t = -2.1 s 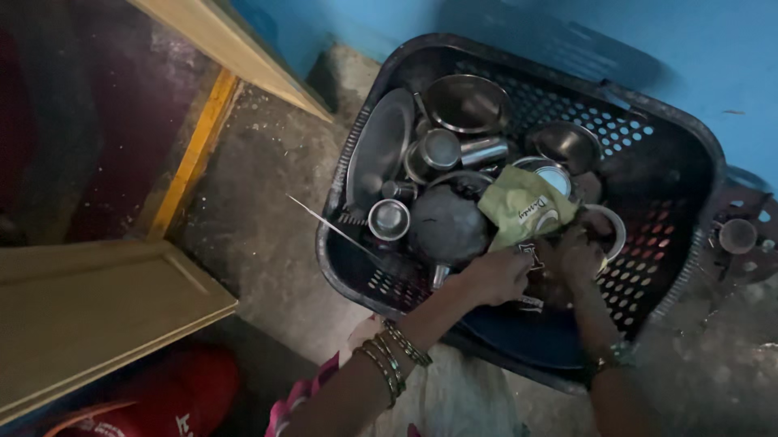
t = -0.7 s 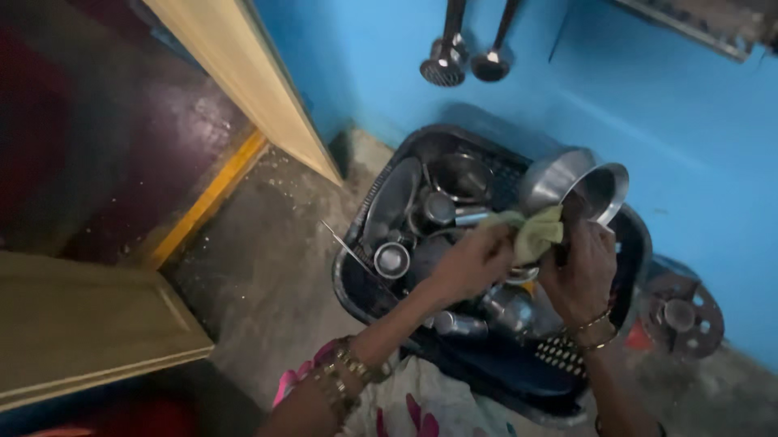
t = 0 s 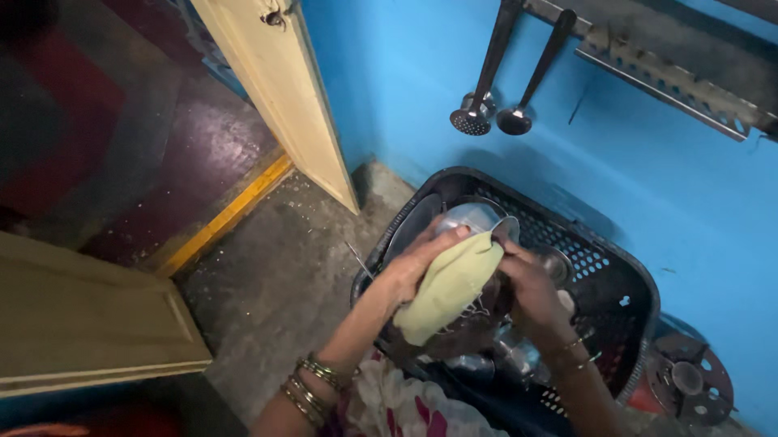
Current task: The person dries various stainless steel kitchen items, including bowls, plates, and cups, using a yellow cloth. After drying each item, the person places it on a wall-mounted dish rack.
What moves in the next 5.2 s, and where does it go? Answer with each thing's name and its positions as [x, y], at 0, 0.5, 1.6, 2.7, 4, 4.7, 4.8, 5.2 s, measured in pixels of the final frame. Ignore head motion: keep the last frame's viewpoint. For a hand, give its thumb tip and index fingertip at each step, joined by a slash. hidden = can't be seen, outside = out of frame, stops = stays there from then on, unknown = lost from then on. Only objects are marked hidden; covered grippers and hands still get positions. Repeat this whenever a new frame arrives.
yellow and brown cloth: [450, 289] [450, 324] [454, 324] [461, 326] [458, 337] [467, 329] [458, 330] [461, 327]
small steel pot: [474, 231] [479, 258] [488, 263] [488, 258] [495, 264] [494, 255] stops
left hand: [464, 228]/[469, 215] [470, 256]/[468, 227] [477, 253]/[472, 231] [476, 245]/[470, 221] [471, 255]/[478, 230] [466, 247]/[471, 231] [472, 247]/[473, 227] [477, 250]/[466, 223]
right hand: [494, 255]/[475, 238] [472, 285]/[456, 261] [469, 310]/[465, 280] [474, 303]/[483, 267] [463, 325]/[464, 294] [483, 296]/[486, 284] [479, 300]/[480, 288] [474, 300]/[473, 281]

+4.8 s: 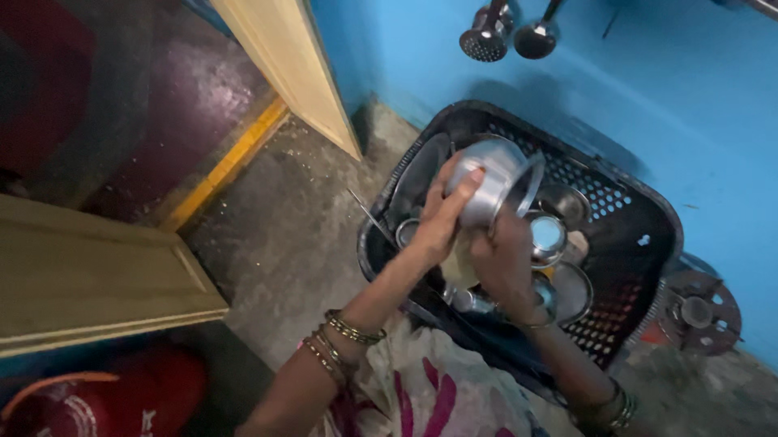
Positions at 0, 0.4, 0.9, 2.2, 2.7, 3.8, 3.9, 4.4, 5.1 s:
yellow and brown cloth: [459, 262] [463, 259] [536, 227] [492, 272] [484, 262] [497, 258] [502, 267] [526, 302] [502, 254]
small steel pot: [496, 183] [494, 182] [474, 188] [506, 195] [520, 187] [530, 196] [525, 207] [547, 238] [538, 187]
left hand: [471, 174]/[472, 153] [476, 178]/[464, 150] [456, 170]/[462, 163] [494, 193]/[496, 169] [497, 184]/[498, 174] [509, 172]/[511, 168] [512, 175]/[518, 171] [537, 196]/[540, 202] [557, 151]/[550, 171]
right hand: [480, 231]/[481, 218] [475, 231]/[474, 212] [563, 186]/[601, 170] [506, 230]/[491, 209] [499, 232]/[500, 207] [518, 236]/[512, 221] [537, 246]/[528, 224] [580, 226]/[568, 206] [581, 160]/[579, 133]

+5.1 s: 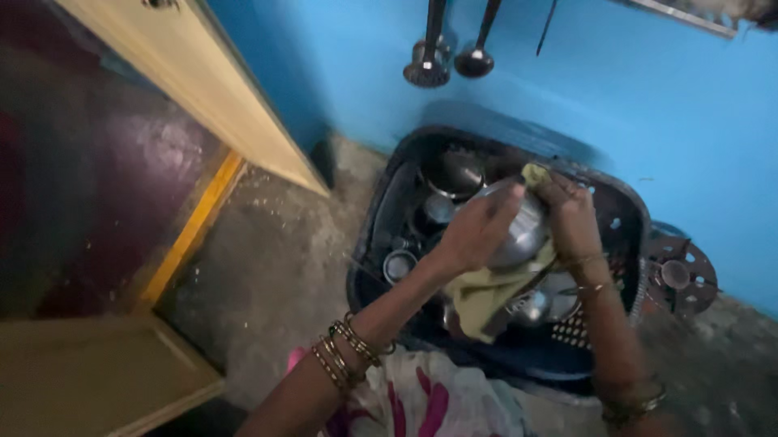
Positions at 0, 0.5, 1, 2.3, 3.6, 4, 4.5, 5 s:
yellow and brown cloth: [492, 291] [449, 273] [481, 305] [503, 348] [503, 348] [503, 348] [503, 348] [509, 360]
small steel pot: [511, 225] [483, 230] [498, 259] [548, 301] stops
large round steel pot: [529, 306] [529, 306] [529, 306] hidden [516, 333] [506, 331] [503, 333] [510, 309]
left hand: [520, 195]/[516, 208] [483, 176]/[504, 203] [505, 208]/[507, 221] [526, 302]/[535, 300] [500, 335]/[500, 310] [500, 337]/[495, 313] [497, 327]/[489, 301] [493, 282]/[489, 265]
right hand: [541, 196]/[533, 173] [516, 187]/[523, 178] [530, 234]/[525, 221] [561, 307]/[579, 301] [514, 321]/[530, 330] [553, 327]/[523, 320] [529, 338]/[514, 341] [569, 329]/[537, 329]

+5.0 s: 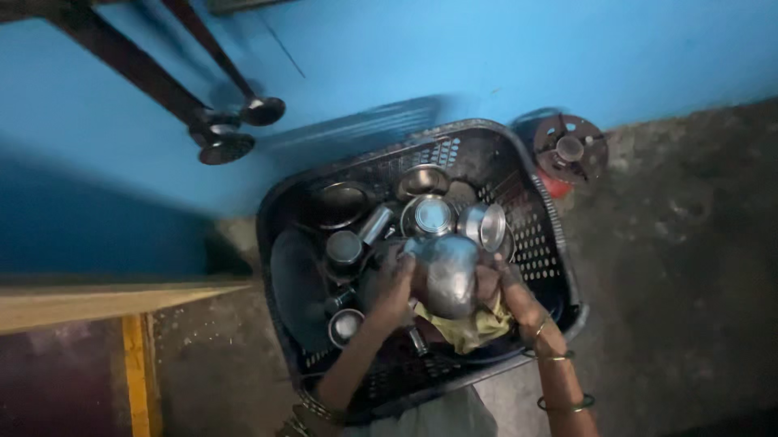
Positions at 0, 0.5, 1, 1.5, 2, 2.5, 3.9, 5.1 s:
yellow and brown cloth: [472, 323] [431, 248] [439, 347] [433, 311] [443, 337] [460, 334] [443, 344] [420, 313]
large round steel pot: [446, 274] [429, 276] [446, 269] [416, 241] [454, 233] [420, 244] [447, 262] [440, 237]
left hand: [417, 262]/[405, 246] [409, 231]/[414, 229] [398, 236]/[413, 231] [367, 229]/[378, 225] [390, 226]/[417, 224] [345, 225]/[387, 221] [410, 279]/[407, 235] [402, 273]/[390, 226]
right hand: [501, 259]/[478, 275] [436, 197]/[449, 192] [463, 209]/[442, 205] [459, 249]/[462, 223] [487, 233]/[461, 233] [505, 220]/[474, 221] [428, 279]/[430, 251] [404, 324]/[408, 275]

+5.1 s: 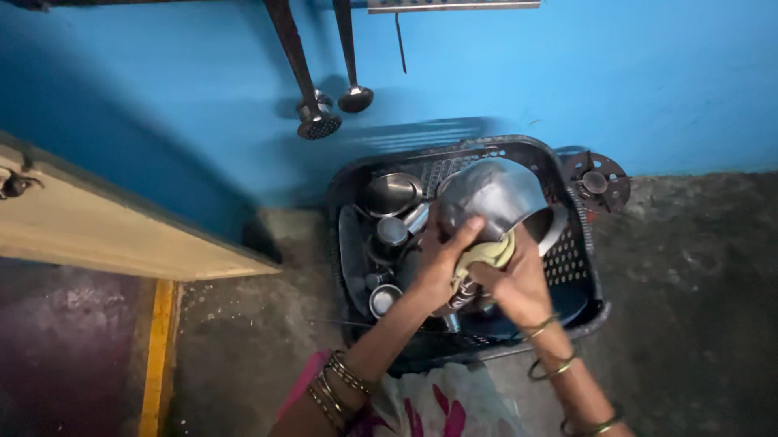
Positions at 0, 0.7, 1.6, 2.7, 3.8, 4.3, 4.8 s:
yellow and brown cloth: [484, 259] [457, 270] [447, 265] [380, 309] [337, 283] [342, 286] [377, 279]
large round steel pot: [498, 206] [470, 212] [452, 208] [363, 197] [313, 193] [310, 195] [347, 160]
left hand: [473, 224]/[454, 196] [441, 218]/[435, 194] [435, 254]/[430, 213] [316, 208]/[344, 196] [261, 196]/[299, 188] [269, 196]/[297, 184] [299, 160]/[320, 163]
right hand: [467, 270]/[472, 232] [451, 270]/[450, 249] [447, 263]/[450, 244] [401, 209]/[396, 194] [344, 226]/[340, 220] [352, 214]/[350, 205] [413, 250]/[408, 239]

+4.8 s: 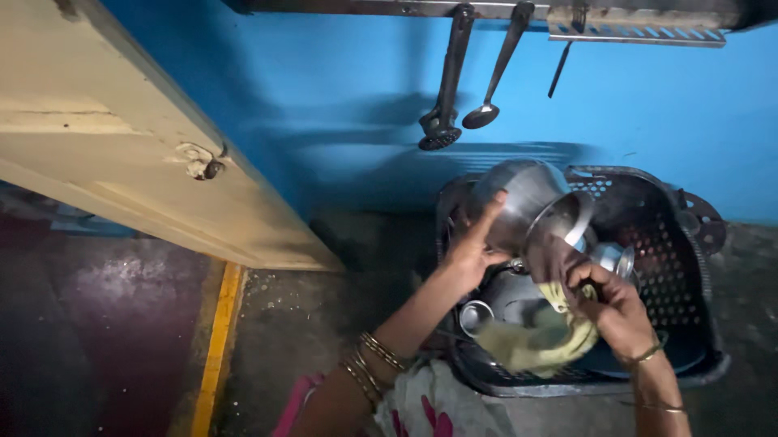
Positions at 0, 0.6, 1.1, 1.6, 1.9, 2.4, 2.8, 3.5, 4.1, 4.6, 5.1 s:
yellow and brown cloth: [547, 328] [528, 321] hidden hidden hidden hidden hidden hidden hidden hidden hidden
large round steel pot: [530, 209] [565, 218] [620, 107] hidden hidden hidden hidden hidden hidden hidden hidden
left hand: [501, 207]/[480, 205] [501, 191]/[514, 190] [568, 42]/[554, 16] unknown
right hand: [574, 301]/[571, 290] [653, 221]/[576, 216] [748, 96]/[678, 61] unknown

